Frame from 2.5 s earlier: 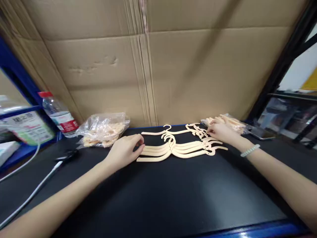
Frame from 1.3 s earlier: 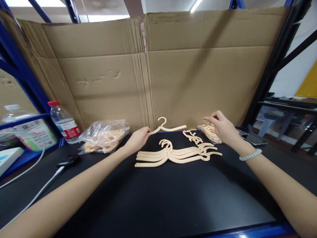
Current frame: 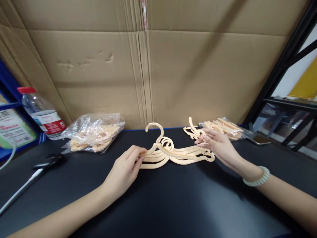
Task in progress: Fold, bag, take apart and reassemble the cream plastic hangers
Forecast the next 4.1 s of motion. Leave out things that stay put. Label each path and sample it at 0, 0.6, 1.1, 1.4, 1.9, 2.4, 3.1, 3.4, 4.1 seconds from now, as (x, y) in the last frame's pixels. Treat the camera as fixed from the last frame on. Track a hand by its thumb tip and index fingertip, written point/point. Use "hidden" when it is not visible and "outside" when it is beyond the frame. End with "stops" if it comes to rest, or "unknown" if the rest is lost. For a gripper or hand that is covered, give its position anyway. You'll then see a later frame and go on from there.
cream plastic hanger: (158, 144) (158, 149) (159, 151) (160, 151) (161, 152) (162, 153) (161, 152) (161, 150) (157, 138)
cream hanger end clip: (194, 130) (204, 133) (202, 137) (201, 138) (199, 138) (198, 138) (202, 134) (204, 134) (212, 136)
right hand: (202, 135)/(199, 131) (196, 147)/(198, 143) (196, 145)/(198, 149) (195, 147)/(198, 151) (195, 147)/(197, 153) (194, 148)/(196, 153) (195, 145)/(200, 147) (196, 144)/(201, 147) (208, 134)/(207, 135)

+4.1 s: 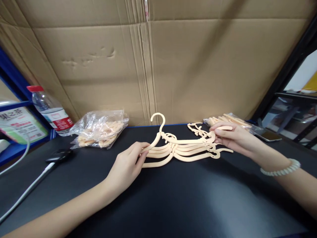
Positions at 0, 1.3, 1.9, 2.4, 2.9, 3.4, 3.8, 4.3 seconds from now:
cream plastic hanger: (160, 134) (173, 150) (173, 147) (173, 148) (174, 148) stops
cream hanger end clip: (218, 132) (215, 147) (214, 144) (213, 145) (221, 146) stops
left hand: (147, 151)/(150, 148) (152, 163)/(157, 160) (151, 163)/(159, 156) (151, 163)/(159, 158) (152, 160)/(157, 148) (151, 158)/(158, 146) (150, 159)/(158, 147) (148, 161)/(158, 153)
right hand: (214, 130)/(212, 130) (219, 146)/(218, 148) (219, 143)/(219, 146) (217, 142)/(216, 146) (193, 156)/(189, 136) (194, 160)/(190, 140) (199, 142)/(194, 132) (201, 120)/(199, 123)

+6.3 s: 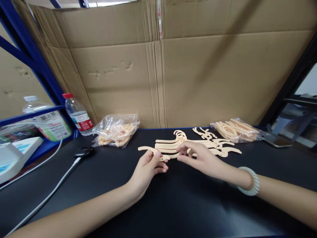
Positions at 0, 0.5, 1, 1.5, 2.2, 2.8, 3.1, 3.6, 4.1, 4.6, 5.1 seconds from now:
cream plastic hanger: (179, 153) (182, 146) (186, 143) (203, 147) (202, 147) (200, 153) (199, 155) (199, 152) (200, 153) (200, 156) (198, 152)
cream hanger end clip: (228, 151) (228, 151) (240, 156) (235, 153) (236, 152) (234, 153) (234, 154) (237, 156) (237, 155) (238, 155) (242, 162)
cream hanger end clip: (153, 151) (148, 145) (149, 143) (151, 143) (153, 144) (154, 146) (153, 147) (152, 148) (153, 149) (153, 149) (148, 151)
left hand: (164, 150)/(162, 156) (163, 149)/(159, 152) (162, 148)/(158, 151) (162, 151)/(159, 152) (162, 154)/(159, 155) (164, 157)/(157, 157) (162, 164)/(156, 159) (162, 159)/(157, 158) (162, 160)/(157, 159) (160, 166)/(156, 159) (162, 162)/(155, 158)
right hand: (178, 157)/(177, 154) (192, 149)/(193, 152) (203, 148)/(203, 144) (205, 152)/(205, 158) (206, 151)/(205, 156) (205, 155)/(200, 155) (205, 157)/(199, 158) (204, 156)/(200, 156) (205, 156)/(200, 155) (205, 157)/(200, 157) (204, 158)/(201, 156)

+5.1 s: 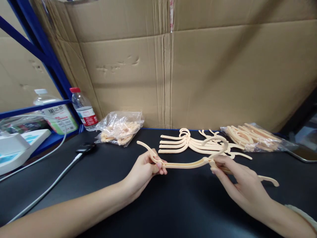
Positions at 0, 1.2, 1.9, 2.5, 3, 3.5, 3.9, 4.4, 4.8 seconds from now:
cream plastic hanger: (208, 160) (195, 161) (192, 166) (189, 164) stops
cream hanger end clip: (266, 179) (265, 182) (255, 174) (239, 160) (245, 157) (248, 159) stops
cream hanger end clip: (151, 153) (142, 176) (141, 167) stops
cream hanger end clip: hidden hidden hidden hidden (227, 139) (226, 140) (225, 137) (206, 147) (172, 165)
left hand: (165, 167)/(157, 162) outside/(204, 204) (189, 234)/(196, 199) (187, 231)/(195, 198) (184, 220)/(196, 198) (181, 204)/(195, 193) (179, 203)/(197, 193) (188, 193)/(190, 180) (181, 169)/(175, 178)
right hand: (215, 168)/(211, 166) (205, 169)/(198, 163) (202, 174)/(196, 171) (204, 171)/(192, 167) (206, 166)/(196, 162) (227, 136)/(225, 136) (225, 136)/(223, 137) (216, 139)/(213, 140) (201, 165)/(197, 164)

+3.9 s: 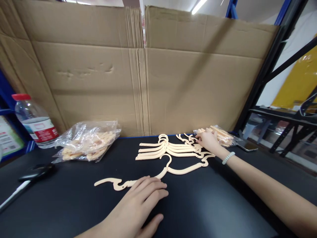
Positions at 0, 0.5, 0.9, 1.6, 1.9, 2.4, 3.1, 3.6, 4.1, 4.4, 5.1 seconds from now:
cream plastic hanger: (166, 153) (166, 153) (166, 153) (166, 152) (170, 140) (180, 141) (184, 144) (179, 151) (173, 148) (171, 142) (167, 153)
cream hanger end clip: (197, 140) (178, 152) (146, 175) (120, 152) (114, 149) (120, 151) (125, 154) (125, 157) (119, 157) (113, 161) (103, 201)
left hand: (157, 213)/(173, 198) (163, 200)/(166, 187) (157, 178)/(153, 188) (140, 159)/(137, 159) (132, 152)/(128, 152) (135, 155)/(131, 157) (138, 160)/(135, 163) (138, 169)/(132, 167) (135, 166)/(128, 165) (129, 165)/(127, 162) (159, 234)/(183, 232)
right hand: (198, 140)/(196, 140) (187, 143)/(185, 144) (176, 170)/(173, 169) (183, 156)/(184, 157) (189, 147)/(188, 147) (191, 149)/(189, 148) (193, 150)/(190, 148) (193, 152)/(190, 151) (192, 154)/(188, 154) (190, 157)/(182, 151) (187, 166)/(185, 169)

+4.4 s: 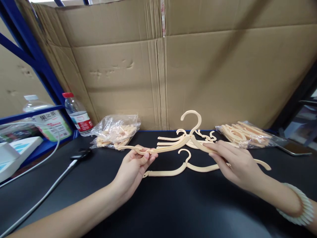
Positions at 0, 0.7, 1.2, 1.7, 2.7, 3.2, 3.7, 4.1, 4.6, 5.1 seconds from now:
cream plastic hanger: (186, 164) (186, 164) (186, 164) (186, 164) (186, 164) (188, 159) stops
cream plastic hanger: (191, 136) (187, 147) (190, 164) (188, 165) (190, 164) stops
cream hanger end clip: (241, 155) (241, 155) (241, 155) (241, 155) (241, 155) (231, 160) stops
cream hanger end clip: (136, 149) (130, 184) (133, 177) (132, 177) (138, 173) stops
left hand: (149, 154)/(148, 152) (182, 225)/(208, 229) (176, 206)/(189, 206) (176, 198)/(187, 198) (176, 205)/(191, 205) (173, 206)/(191, 205) (175, 205)/(193, 207) (174, 204)/(189, 203) (176, 202)/(189, 203) (177, 201)/(190, 203)
right hand: (213, 153)/(204, 146) (210, 162)/(208, 165) (215, 178)/(215, 178) (211, 176)/(214, 176) (220, 147)/(224, 151) (227, 177)/(219, 165) (226, 171)/(225, 167) (220, 148)/(220, 151) (221, 137)/(217, 137) (214, 142)/(208, 143)

